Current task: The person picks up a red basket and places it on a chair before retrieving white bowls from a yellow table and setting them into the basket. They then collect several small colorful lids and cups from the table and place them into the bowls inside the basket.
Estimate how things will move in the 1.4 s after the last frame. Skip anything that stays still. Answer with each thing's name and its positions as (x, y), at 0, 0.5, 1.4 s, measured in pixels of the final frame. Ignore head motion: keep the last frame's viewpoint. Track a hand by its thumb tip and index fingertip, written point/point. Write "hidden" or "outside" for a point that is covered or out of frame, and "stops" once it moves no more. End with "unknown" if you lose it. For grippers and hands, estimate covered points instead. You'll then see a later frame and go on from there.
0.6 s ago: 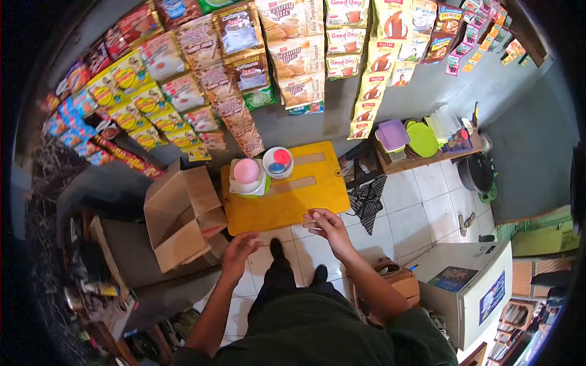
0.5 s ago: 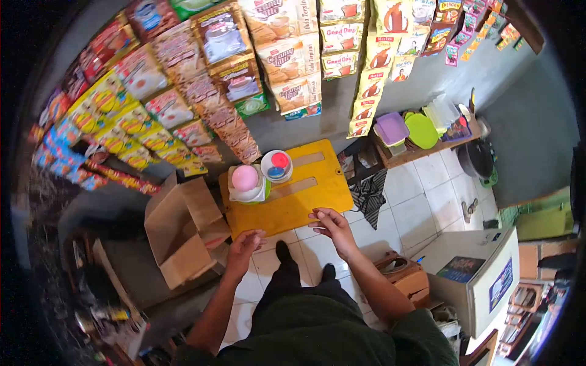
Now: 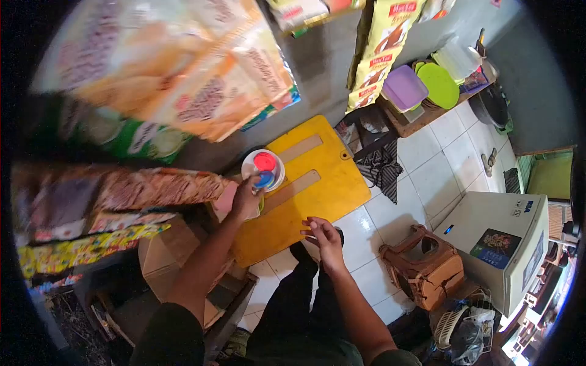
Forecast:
left hand: (265, 190)/(260, 180) (262, 168)/(260, 154) (263, 171)/(261, 165)
right hand: (314, 223)/(309, 219) (315, 201)/(313, 200) (315, 202)/(315, 199)

